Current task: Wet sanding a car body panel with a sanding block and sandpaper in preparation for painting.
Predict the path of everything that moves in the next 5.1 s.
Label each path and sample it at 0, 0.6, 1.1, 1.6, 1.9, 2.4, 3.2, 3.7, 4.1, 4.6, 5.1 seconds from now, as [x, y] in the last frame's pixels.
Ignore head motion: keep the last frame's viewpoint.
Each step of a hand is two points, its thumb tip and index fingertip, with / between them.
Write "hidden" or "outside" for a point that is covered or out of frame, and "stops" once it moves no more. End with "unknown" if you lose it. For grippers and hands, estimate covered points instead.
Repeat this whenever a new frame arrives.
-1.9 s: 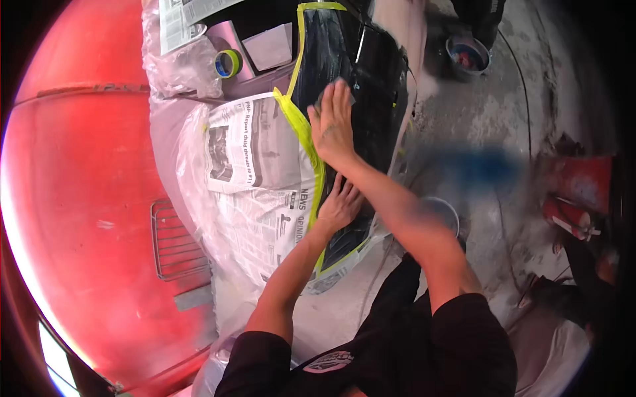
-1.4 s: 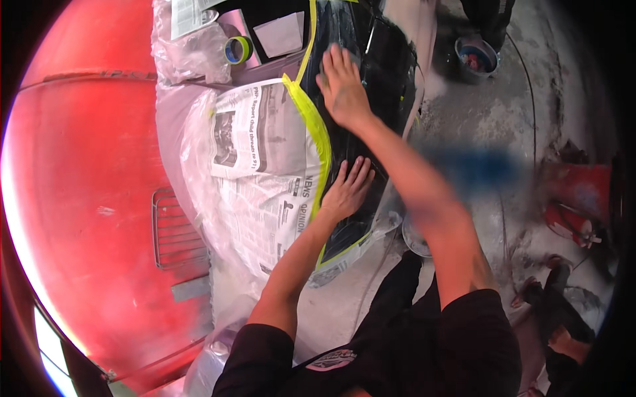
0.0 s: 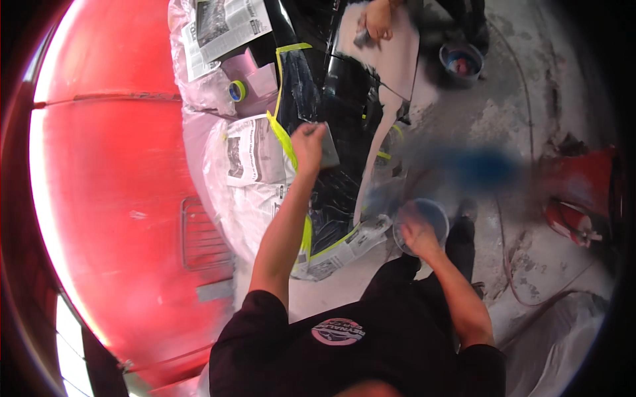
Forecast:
grey sandpaper sheet: [326, 147] [313, 90] [308, 93] [349, 141] [332, 123] [333, 87] [331, 92] [325, 94] [323, 86] [317, 76] [318, 83]
small sanding block: hidden [452, 207] [449, 206] [346, 129] hidden hidden hidden hidden hidden hidden hidden
left hand: [322, 127]/[320, 126] [312, 72]/[303, 74] [309, 76]/[301, 78] [347, 131]/[345, 130] [334, 119]/[337, 116] [296, 85]/[284, 74] stops
right hand: [404, 229]/[400, 211] [453, 211]/[452, 200] [449, 210]/[448, 199] [342, 157]/[347, 130] [324, 129]/[331, 106] [324, 74]/[329, 71] [322, 77]/[325, 75] [319, 74]/[321, 74] [316, 65]/[318, 65] [312, 54]/[316, 56] [312, 57]/[315, 60]

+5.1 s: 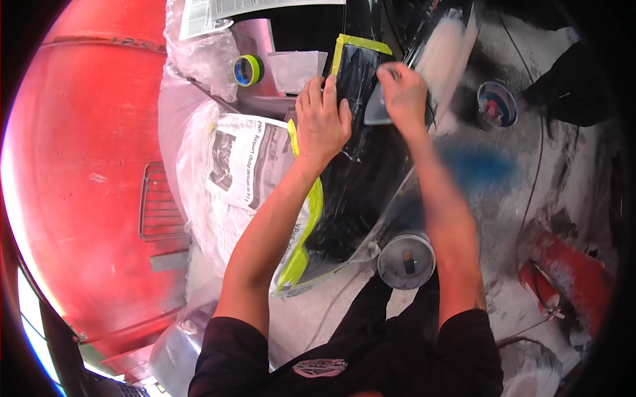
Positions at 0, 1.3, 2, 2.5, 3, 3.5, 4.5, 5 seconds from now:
grey sandpaper sheet: [378, 104] [378, 105] [376, 97] [380, 89] [379, 111] [379, 113] [379, 119] [376, 97]
right hand: [384, 65]/[383, 68] [383, 68]/[384, 73] [383, 62]/[385, 66] [389, 53]/[389, 56] [383, 77]/[383, 79] [378, 77]/[380, 77] [386, 84]/[386, 85] [384, 63]/[387, 67]

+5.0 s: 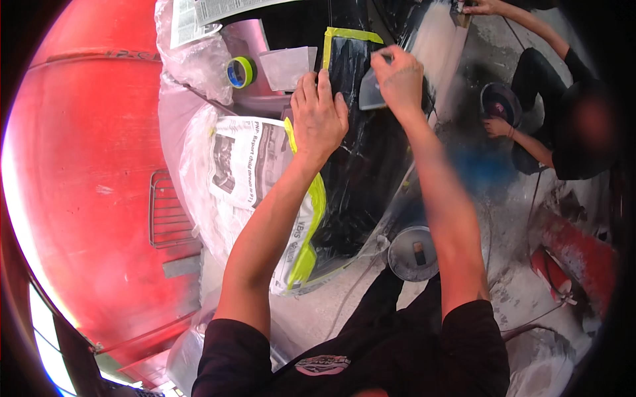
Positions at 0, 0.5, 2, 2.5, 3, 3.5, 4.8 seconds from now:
grey sandpaper sheet: [371, 89] [372, 86] [366, 87] [366, 85] [370, 77] [368, 89] [370, 162]
right hand: [375, 54]/[379, 58] [379, 53]/[383, 56] [374, 53]/[379, 60] [374, 50]/[379, 55] [376, 51]/[381, 54] [374, 50]/[377, 56] [374, 137]/[375, 132]

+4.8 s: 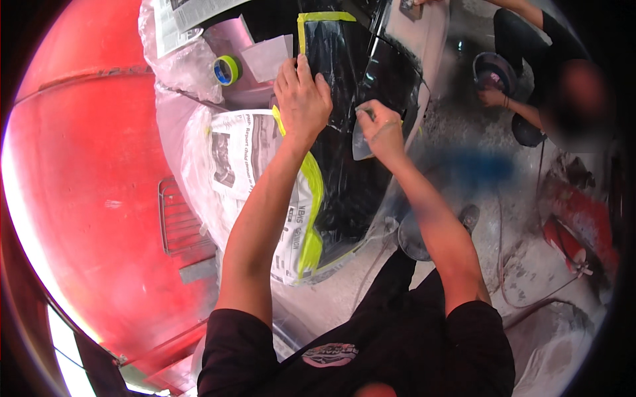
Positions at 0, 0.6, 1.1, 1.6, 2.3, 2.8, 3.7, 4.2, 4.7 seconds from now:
grey sandpaper sheet: [362, 139] [387, 179] [371, 173] [333, 112] [333, 88] [330, 30] [335, 43] [343, 30] [337, 112]
small sanding block: hidden [386, 172] [353, 154] [277, 71] [284, 63] [286, 60] [285, 61] [289, 60] [283, 65]
left hand: [320, 76]/[302, 56] [377, 181]/[376, 180] [353, 168]/[358, 170] [282, 82]/[278, 66] [286, 70]/[281, 58] [293, 68]/[284, 56] [290, 69]/[282, 58] [292, 67]/[284, 55] [288, 70]/[281, 58]
right hand: [362, 113]/[363, 109] [386, 184]/[384, 168] [378, 174]/[372, 148] [319, 138]/[322, 109] [324, 119]/[320, 90] [317, 64]/[313, 35] [311, 87]/[328, 57] [315, 50]/[341, 29] [317, 135]/[331, 102]

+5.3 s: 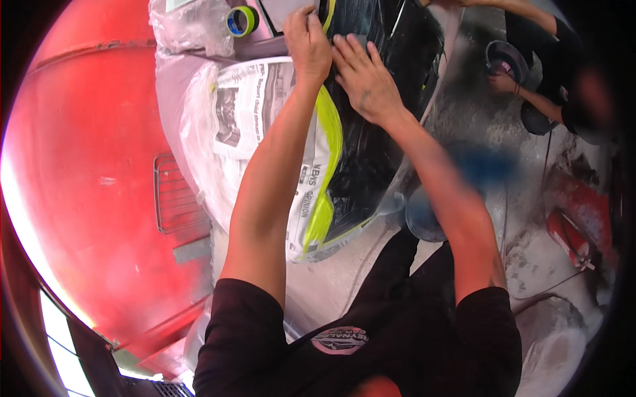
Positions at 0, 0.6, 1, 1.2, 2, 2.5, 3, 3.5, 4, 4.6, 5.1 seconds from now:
grey sandpaper sheet: [351, 52] [361, 117] [357, 111] [361, 125] [347, 83] [355, 26] [347, 68] [337, 58] [349, 41] [358, 25] [369, 103]
left hand: [312, 18]/[313, 10] [315, 16]/[316, 8] [315, 12]/[316, 4] [314, 12]/[315, 4] [311, 15]/[313, 8] [371, 166]/[367, 152] [375, 187]/[384, 168] [377, 186]/[385, 168] [376, 189]/[384, 170] [375, 190]/[384, 171] [362, 190]/[371, 179]
right hand: [339, 87]/[337, 58] [348, 138]/[345, 111] [355, 135]/[343, 115] [350, 147]/[348, 122] [344, 102]/[336, 77] [352, 57]/[334, 34] [352, 87]/[331, 65] [346, 89]/[323, 67] [345, 60]/[333, 36] [336, 52]/[349, 22] [350, 110]/[365, 85]

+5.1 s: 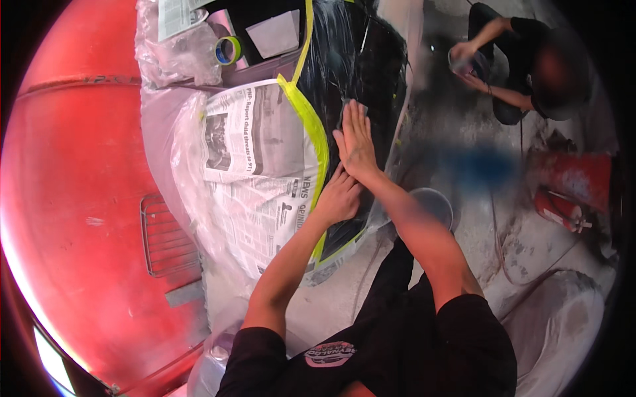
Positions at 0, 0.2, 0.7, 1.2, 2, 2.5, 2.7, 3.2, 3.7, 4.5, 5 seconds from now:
grey sandpaper sheet: [354, 111] [375, 62] [368, 91] [356, 129] [368, 69] [385, 43] [378, 51] [379, 51] [386, 27] [374, 68] [373, 69]
left hand: [357, 197]/[364, 185] [343, 167]/[349, 156] [335, 52]/[330, 27] [334, 50]/[330, 27] [334, 53]/[331, 30] [337, 54]/[335, 29] [335, 55]/[333, 29] [335, 56]/[333, 30] [337, 54]/[336, 28] stops
right hand: [337, 120]/[349, 95] [353, 82]/[367, 60] [352, 111]/[362, 87] [342, 137]/[352, 113] [356, 79]/[366, 58] [368, 53]/[375, 33] [363, 66]/[371, 44] [365, 60]/[372, 39] [368, 44]/[376, 25] [359, 84]/[368, 62] [350, 88]/[361, 67]

